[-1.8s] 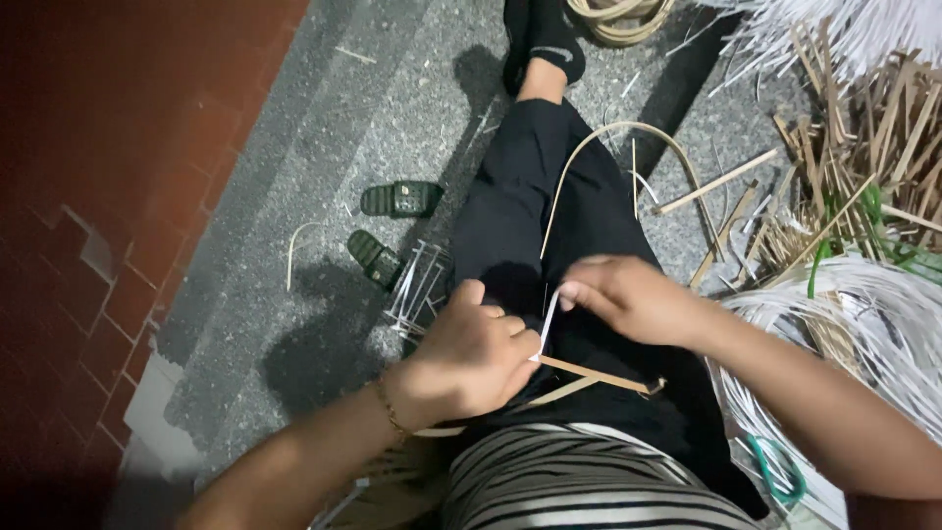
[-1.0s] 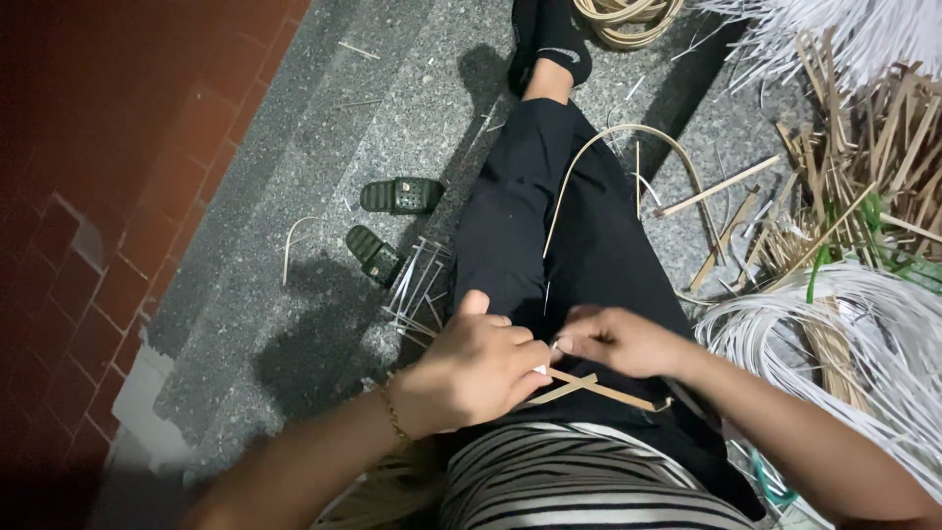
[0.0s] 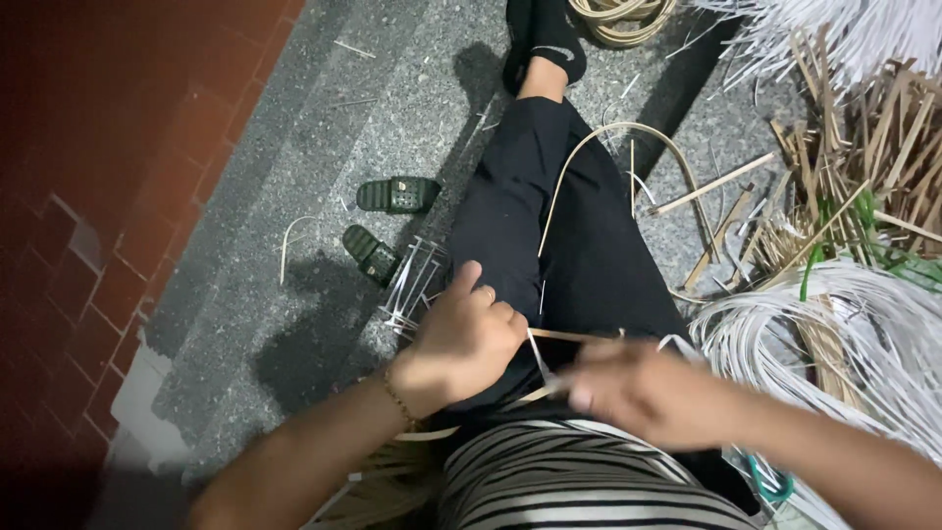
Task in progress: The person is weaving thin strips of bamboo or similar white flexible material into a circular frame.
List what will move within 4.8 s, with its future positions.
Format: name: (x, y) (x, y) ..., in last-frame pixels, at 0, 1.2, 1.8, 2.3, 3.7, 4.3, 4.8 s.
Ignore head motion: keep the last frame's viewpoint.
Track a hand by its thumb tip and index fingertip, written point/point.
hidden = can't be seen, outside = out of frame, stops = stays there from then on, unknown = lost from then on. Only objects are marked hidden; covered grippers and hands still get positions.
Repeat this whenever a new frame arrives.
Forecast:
tan bamboo frame with crossbar: (548, 334) (565, 381) (556, 346) (565, 357) (569, 382) (575, 410) (579, 416)
thin white wrapping strip: (540, 361) (557, 327) (544, 366) (545, 384) (561, 338) (597, 399) (573, 397)
left hand: (525, 332)/(507, 339) (539, 373)/(522, 371) (532, 345)/(520, 346) (539, 353)/(530, 351) (547, 381)/(538, 376) (556, 418)/(544, 400) (559, 417)/(558, 394)
right hand: (577, 400)/(558, 391) (581, 299)/(587, 311) (571, 409)/(564, 404) (566, 422)/(548, 408) (574, 337)/(570, 346) (566, 374)/(574, 390) (571, 389)/(584, 406)

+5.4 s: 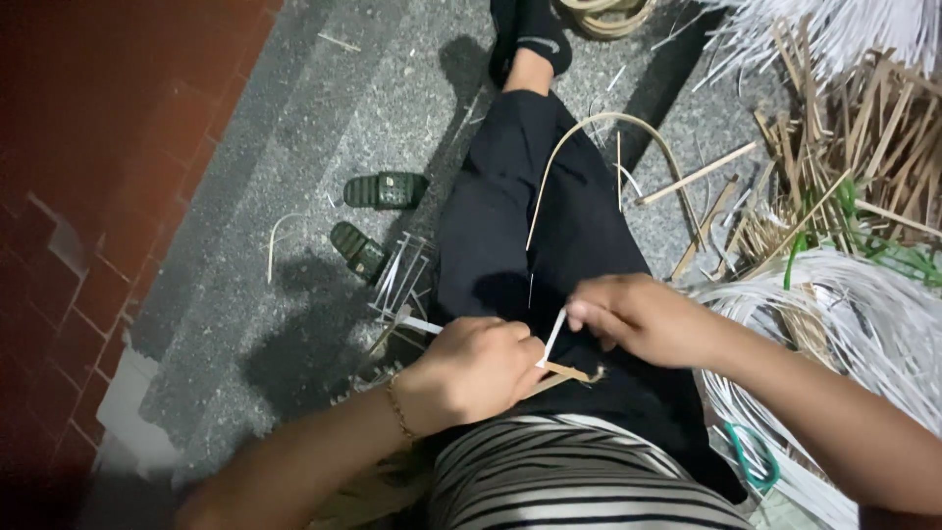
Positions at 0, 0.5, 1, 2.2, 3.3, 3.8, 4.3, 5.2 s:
tan bamboo frame with crossbar: (559, 370) (546, 354) (553, 357) (547, 355) (435, 321) (431, 305) (403, 265) (417, 285)
thin white wrapping strip: (555, 333) (568, 359) (547, 382) (546, 368) (557, 353) (558, 352) (503, 168) (465, 218)
left hand: (543, 371)/(526, 362) (537, 361)/(524, 356) (535, 358)/(526, 357) (539, 362)/(524, 360) (548, 354)/(533, 349) (548, 337)/(537, 334) (507, 270)/(507, 266) (535, 310)/(531, 305)
right hand: (578, 323)/(572, 330) (580, 365)/(572, 366) (576, 416)/(553, 417) (571, 392)/(559, 399) (575, 378)/(577, 388) (579, 379)/(580, 381) (556, 395)/(572, 385) (530, 337)/(525, 326)

